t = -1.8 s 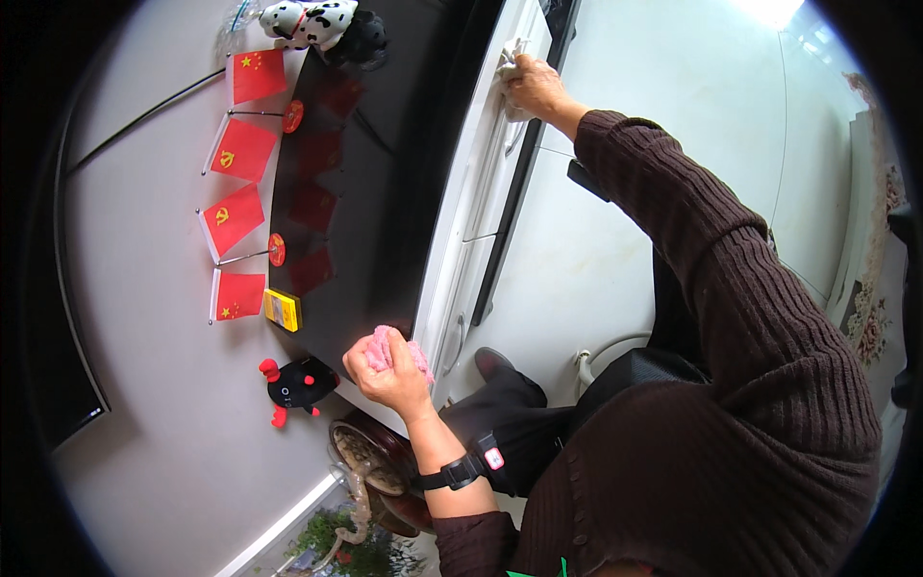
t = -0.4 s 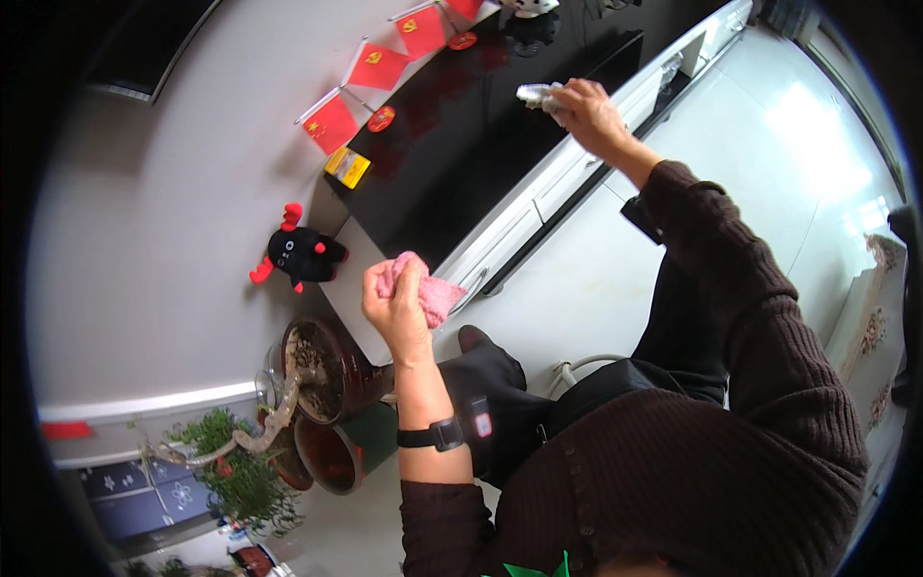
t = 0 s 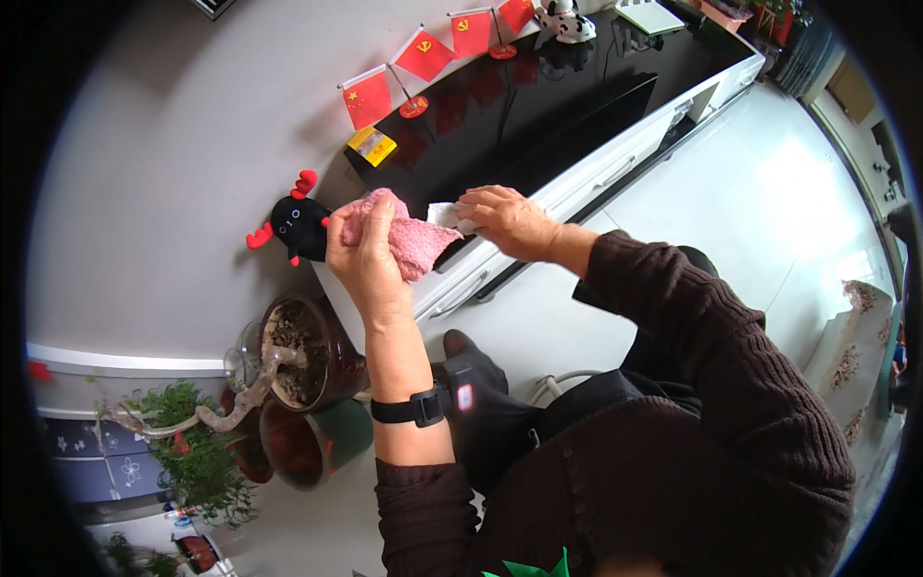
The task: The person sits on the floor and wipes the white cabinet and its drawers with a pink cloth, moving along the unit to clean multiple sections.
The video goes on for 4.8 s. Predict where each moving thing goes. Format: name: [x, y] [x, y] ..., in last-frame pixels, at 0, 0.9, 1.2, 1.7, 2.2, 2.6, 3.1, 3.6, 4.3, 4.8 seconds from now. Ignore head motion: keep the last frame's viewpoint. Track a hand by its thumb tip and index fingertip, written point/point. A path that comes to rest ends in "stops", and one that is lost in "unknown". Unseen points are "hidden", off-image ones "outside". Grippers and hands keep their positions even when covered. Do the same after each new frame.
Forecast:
pink cloth: [401, 237] [444, 208] [445, 212] [448, 205] [455, 193] [468, 196] [454, 196] [475, 204] [479, 214] [482, 222]
white wiping cloth: [451, 218] [504, 141] [572, 102] [552, 90] [485, 94] [456, 90] [498, 175] [420, 125] [453, 152] [415, 159]
left hand: [384, 203]/[377, 204] [454, 210]/[433, 192] [462, 233]/[440, 196] [465, 225]/[448, 193] [466, 210]/[449, 191] [466, 206]/[448, 191] [468, 214]/[456, 200] [470, 214]/[455, 200] [481, 231]/[472, 217] [479, 236]/[477, 217]
right hand: [482, 226]/[465, 212] [532, 158]/[521, 142] [578, 121]/[575, 108] [565, 104]/[556, 94] [497, 105]/[484, 100] [466, 98]/[453, 90] [526, 179]/[486, 175] [433, 131]/[409, 127] [491, 154]/[450, 155] [451, 159]/[412, 166]

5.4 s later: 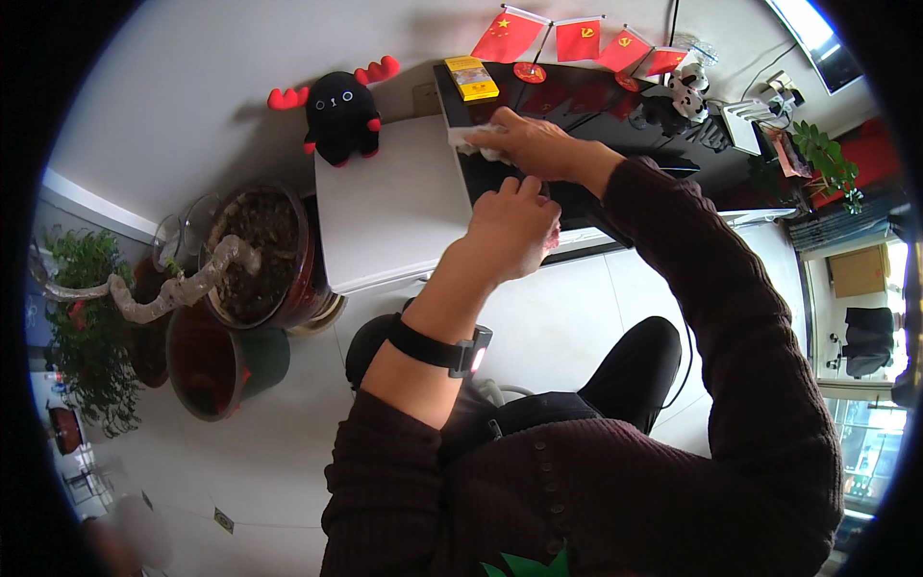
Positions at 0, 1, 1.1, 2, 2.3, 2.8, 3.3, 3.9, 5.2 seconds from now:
pink cloth: [552, 232] [540, 277] [545, 242] [539, 183] [545, 193] [538, 192] [537, 188] [529, 189] [525, 189]
white wiping cloth: [472, 140] [505, 201] [566, 195] [675, 185] [645, 184] [642, 196] [543, 226] [595, 204] [491, 257]
left hand: [536, 245]/[546, 219] [535, 312]/[554, 271] [547, 273]/[554, 233] [545, 201]/[535, 173] [549, 206]/[549, 180] [543, 206]/[542, 178] [545, 200]/[537, 174] [540, 205]/[527, 174] [538, 203]/[523, 176]
right hand: [506, 157]/[468, 141] [533, 227]/[504, 204] [573, 219]/[551, 199] [677, 199]/[673, 183] [648, 205]/[646, 192] [638, 217]/[646, 198] [531, 248]/[544, 222] [586, 228]/[592, 214] [500, 261]/[501, 247]

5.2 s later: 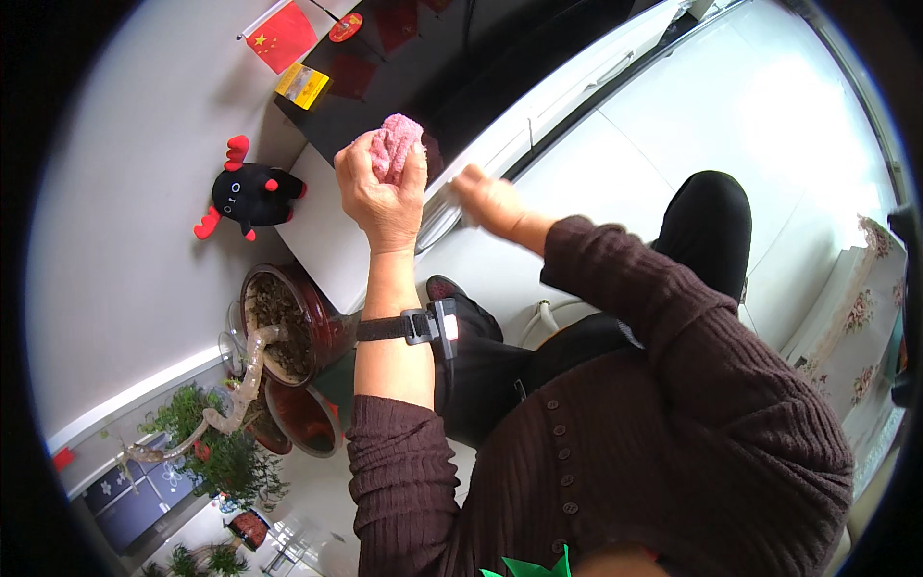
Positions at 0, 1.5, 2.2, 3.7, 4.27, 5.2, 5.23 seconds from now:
pink cloth: [395, 146] [398, 145] [402, 153] [318, 287] [325, 261] [375, 190] [375, 187]
white wiping cloth: [456, 199] [537, 133] [540, 170] [431, 253] [429, 255] [478, 194] [482, 190]
left hand: [418, 146]/[383, 137] [421, 144]/[385, 135] [428, 156]/[390, 141] [295, 270]/[296, 263] [310, 245]/[309, 238] [393, 189]/[357, 179] [396, 186]/[359, 175]
right hand: [468, 197]/[459, 183] [538, 122]/[542, 122] [537, 167]/[541, 163] [431, 241]/[434, 236] [426, 239]/[429, 239] [482, 180]/[483, 183] [488, 173]/[488, 175]

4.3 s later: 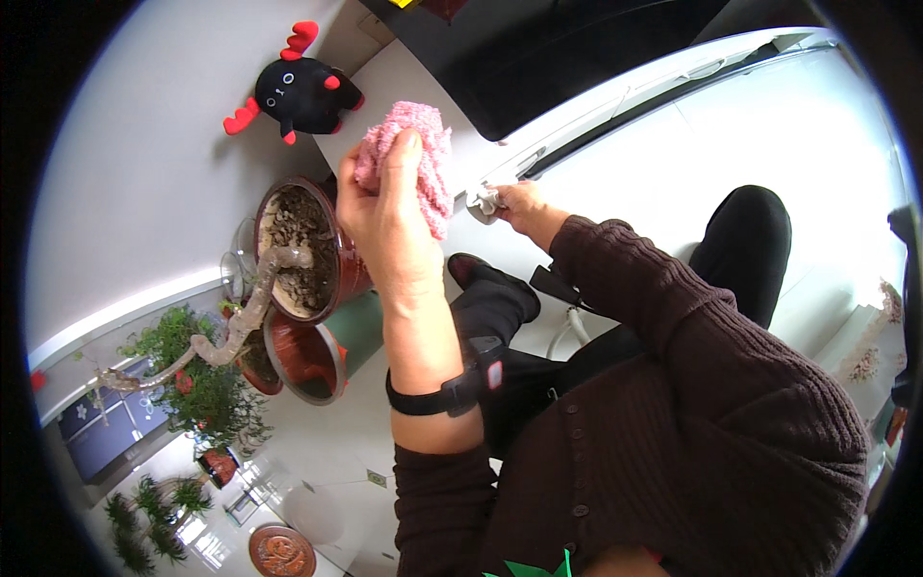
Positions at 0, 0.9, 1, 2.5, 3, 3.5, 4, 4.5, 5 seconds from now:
pink cloth: [411, 159] [488, 96] [487, 93] [520, 85] stops
white wiping cloth: [485, 202] [551, 150] [555, 147] [592, 116] [579, 95] [525, 137] [614, 78] [658, 72] [588, 97]
left hand: [399, 132]/[393, 127] [509, 101]/[468, 78] [512, 100]/[470, 75] [546, 110]/[519, 60] [539, 105]/[519, 58] stops
right hand: [485, 184]/[487, 185] [558, 138]/[558, 140] [566, 132]/[565, 134] [599, 108]/[590, 105] [590, 76]/[586, 79] [543, 111]/[555, 109] [613, 71]/[620, 67] [654, 74]/[661, 74] [605, 94]/[614, 85]

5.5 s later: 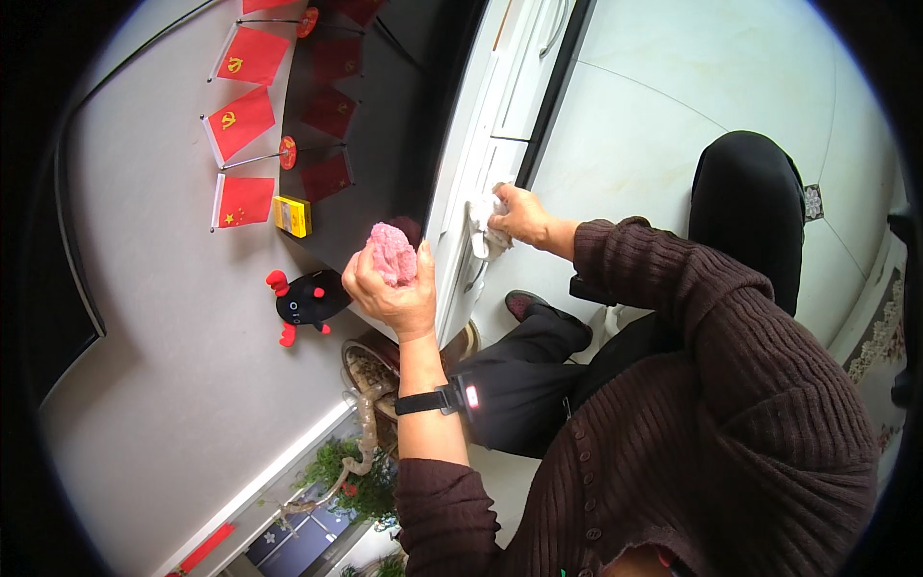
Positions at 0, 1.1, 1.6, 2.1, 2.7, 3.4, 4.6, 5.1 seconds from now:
white wiping cloth: [486, 226] [557, 76] [530, 207] [516, 215] [534, 137] [510, 106] [525, 44] [548, 19]
right hand: [493, 213]/[491, 193] [548, 90]/[555, 81] [534, 208]/[531, 191] [516, 215]/[516, 198] [510, 150]/[522, 129] [510, 109]/[512, 92] [523, 68]/[526, 39] [545, 43]/[547, 22]

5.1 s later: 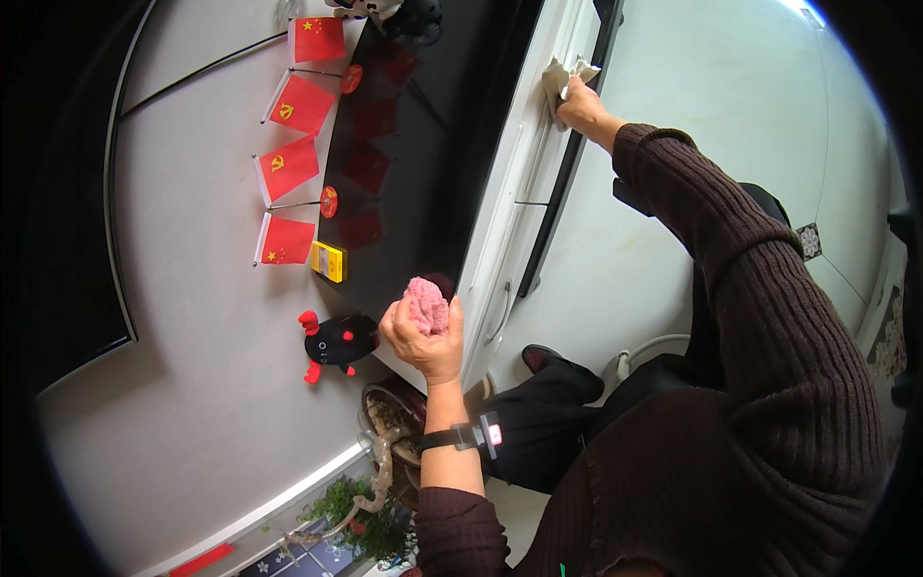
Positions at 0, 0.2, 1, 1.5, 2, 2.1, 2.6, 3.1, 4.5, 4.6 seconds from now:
white wiping cloth: [564, 87] [564, 90] [534, 112] [548, 32] [508, 180] [524, 117] [507, 192] [527, 84] [469, 63] [489, 26]
right hand: [561, 110]/[563, 89] [557, 121]/[560, 93] [522, 120]/[518, 104] [543, 32]/[553, 11] [516, 175]/[501, 148] [524, 127]/[519, 99] [508, 196]/[491, 176] [520, 94]/[524, 67] [509, 80]/[472, 83] [522, 53]/[484, 48]

